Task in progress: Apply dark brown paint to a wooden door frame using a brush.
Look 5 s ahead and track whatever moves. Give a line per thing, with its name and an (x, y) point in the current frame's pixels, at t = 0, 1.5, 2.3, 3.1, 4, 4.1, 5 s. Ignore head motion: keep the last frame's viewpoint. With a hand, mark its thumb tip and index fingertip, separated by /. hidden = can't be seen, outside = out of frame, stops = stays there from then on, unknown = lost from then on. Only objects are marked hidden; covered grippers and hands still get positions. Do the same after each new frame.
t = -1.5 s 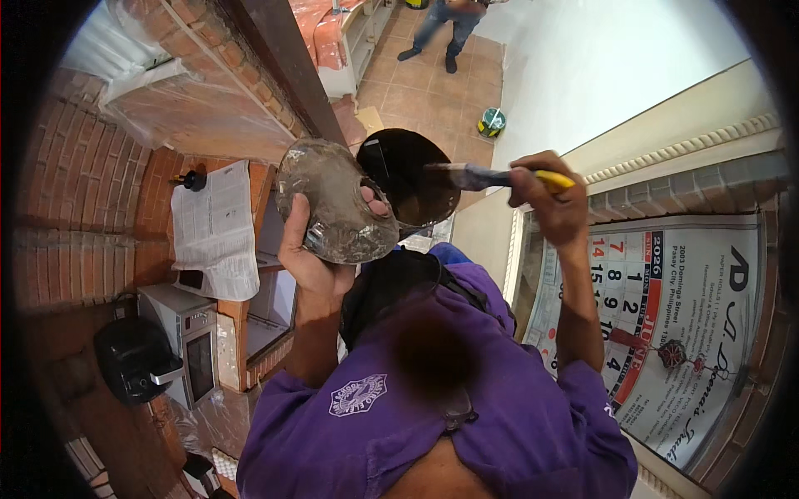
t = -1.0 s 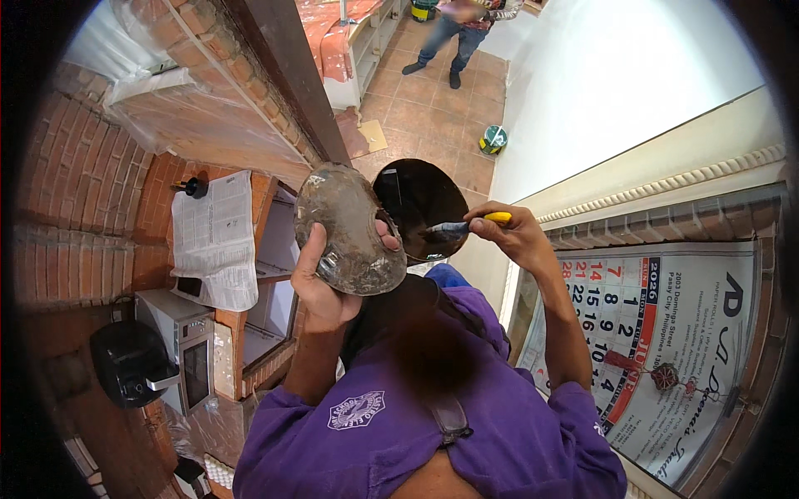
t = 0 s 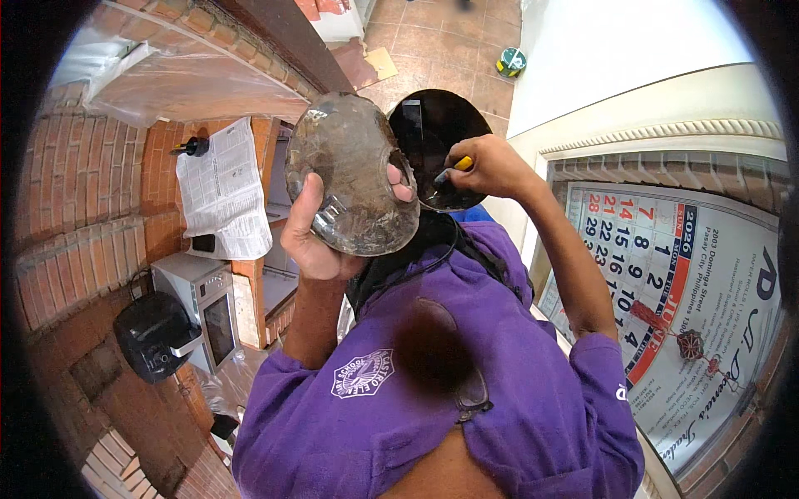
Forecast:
paintbrush with blue and yellow handle: (447, 175) (524, 170) (521, 176) (522, 184) (562, 173) (644, 187) hidden
cut-open plastic paint jug with flipped-back top: (390, 165) (376, 135) (357, 135) (360, 130) (389, 121) (388, 130) (398, 129)
left hand: (305, 174)/(365, 142) (275, 147)/(342, 105) (267, 151)/(332, 108) (268, 145)/(329, 103) (278, 147)/(345, 106) (275, 150)/(346, 111) (297, 123)/(355, 101)
right hand: (454, 173)/(456, 163) (552, 186)/(552, 174) (545, 197)/(546, 180) (538, 218)/(544, 192) (596, 178)/(589, 172) (645, 172)/(627, 159) unknown

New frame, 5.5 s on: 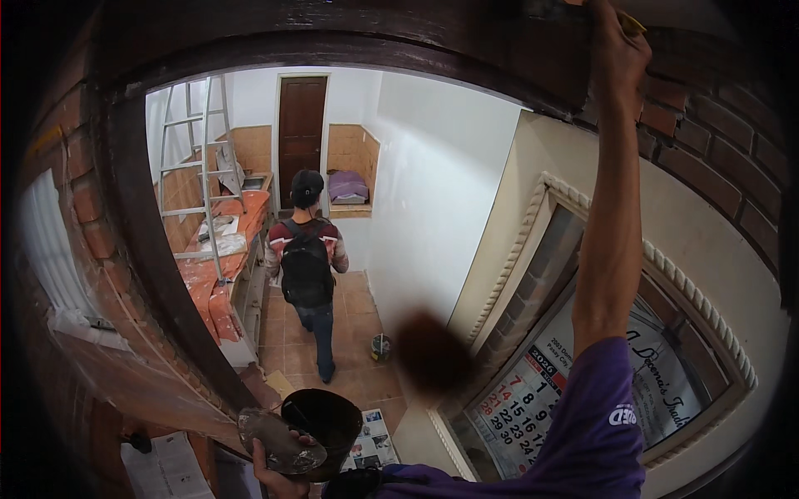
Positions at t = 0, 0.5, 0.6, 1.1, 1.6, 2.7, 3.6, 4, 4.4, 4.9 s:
paintbrush with blue and yellow handle: (584, 12) (615, 51) (607, 41) (633, 51) outside (545, 8) outside outside outside (559, 63)
right hand: (603, 9)/(600, 19) (614, 36)/(621, 45) (608, 24)/(609, 28) (638, 42)/(634, 45) outside outside outside outside outside (592, 45)/(574, 53)

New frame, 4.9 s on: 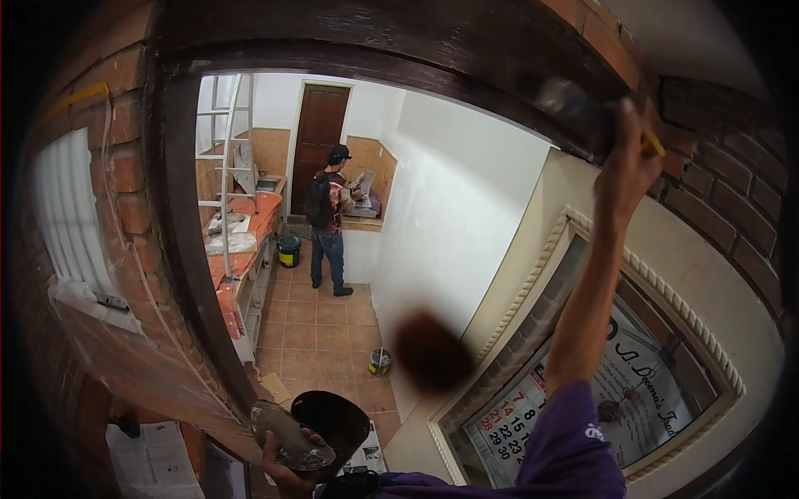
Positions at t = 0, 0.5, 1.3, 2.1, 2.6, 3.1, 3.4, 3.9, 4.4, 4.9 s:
paintbrush with blue and yellow handle: (597, 116) (425, 372) (373, 442) (381, 436) (376, 444) (402, 410) (393, 413) (400, 409) (427, 383) (505, 76)
cut-open plastic paint jug with flipped-back top: (312, 433) (317, 421) (330, 434) (326, 435) (324, 436) (312, 435) (309, 435) (305, 436) (306, 426) (308, 434)
left hand: (263, 432)/(289, 422) (265, 429)/(298, 415) (283, 438)/(310, 422) unknown
right hand: (625, 105)/(609, 109) (445, 368)/(441, 365) (381, 443)/(377, 435) (391, 439)/(386, 431) (384, 449)/(380, 441) (417, 410)/(413, 403) (408, 413)/(406, 407) (421, 407)/(415, 399) (465, 365)/(451, 367) (591, 128)/(551, 102)

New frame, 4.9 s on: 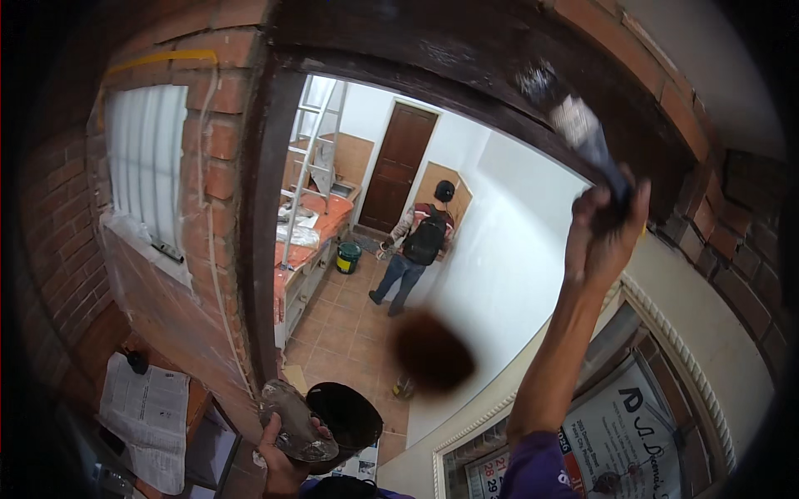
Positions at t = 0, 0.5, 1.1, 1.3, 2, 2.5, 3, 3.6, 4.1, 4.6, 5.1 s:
paintbrush with blue and yellow handle: (584, 137) outside (629, 85) (513, 36) outside outside outside outside outside outside outside
cut-open plastic paint jug with flipped-back top: (322, 423) (302, 418) (290, 418) (287, 421) (275, 429) (270, 431) (268, 429) (278, 429) (267, 430) stops
left hand: (267, 414)/(300, 406) (259, 415)/(283, 408) (247, 414)/(274, 410) (247, 418)/(273, 416) (237, 429)/(262, 424) (235, 432)/(259, 428) (229, 428)/(254, 421) (235, 430)/(262, 426) (231, 433)/(255, 429) stops
right hand: (651, 197)/(620, 167) outside (642, 58)/(648, 72) (516, 8)/(544, 14) outside outside outside outside outside outside outside

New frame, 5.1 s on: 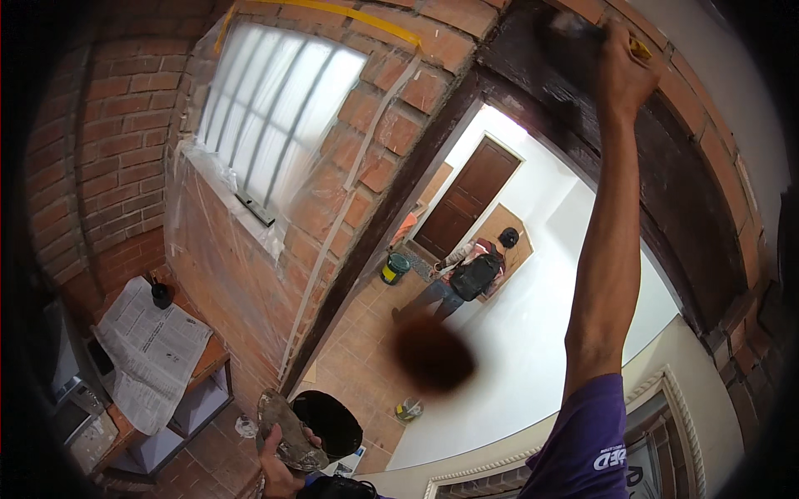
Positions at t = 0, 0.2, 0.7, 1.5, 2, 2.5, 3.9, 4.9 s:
paintbrush with blue and yellow handle: (593, 34) (587, 40) (564, 39) (676, 166) (708, 238) (657, 193) (533, 77) (542, 79)
cut-open plastic paint jug with flipped-back top: (310, 428) (309, 430) (312, 435) (343, 441) (348, 438) (343, 439) (313, 427) (312, 428)
left hand: (267, 424)/(293, 424) (268, 425)/(293, 425) (275, 428)/(300, 431) (297, 426)/(321, 428) (306, 423)/(330, 427) (301, 426)/(326, 429) (273, 426)/(297, 423) (274, 427)/(298, 424)
right hand: (615, 24)/(608, 41) (610, 27)/(606, 45) (589, 29)/(585, 53) (572, 61)/(577, 75) (720, 223)/(720, 227) (680, 183)/(668, 193) (552, 65)/(540, 76) (563, 67)/(550, 74)

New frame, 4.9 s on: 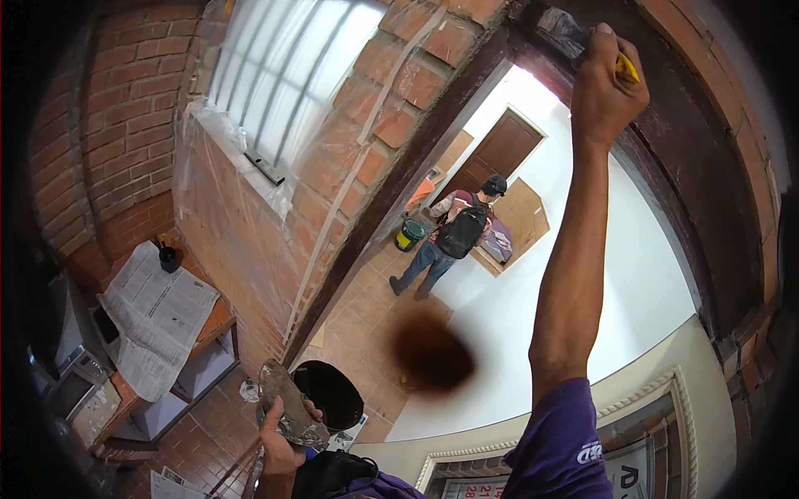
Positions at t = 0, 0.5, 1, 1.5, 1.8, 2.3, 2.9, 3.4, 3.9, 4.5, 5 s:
paintbrush with blue and yellow handle: (581, 41) (555, 34) (566, 30) (553, 42) (566, 11) (560, 29) (572, 36) (702, 242) (715, 233) (728, 262) (748, 352)
cut-open plastic paint jug with flipped-back top: (311, 400) (311, 401) (310, 402) (309, 400) (310, 403) (308, 403) (309, 402) (325, 403) (350, 410) (379, 412) (385, 412)
left hand: (272, 397)/(297, 395) (271, 399)/(297, 398) (273, 398)/(296, 396) (270, 398)/(293, 394) (272, 399)/(295, 398) (272, 400)/(292, 398) (269, 399)/(292, 396) (283, 388)/(308, 393) (306, 390)/(333, 398) (340, 386)/(366, 396) (351, 384)/(374, 394)
right hand: (604, 31)/(588, 37) (573, 27)/(566, 32) (582, 23)/(571, 24) (570, 27)/(563, 37) (588, 2)/(581, 26) (571, 16)/(566, 25) (591, 26)/(578, 42) (726, 250)/(714, 251) (732, 236)/(722, 243) (729, 266)/(729, 262) (761, 355)/(753, 354)

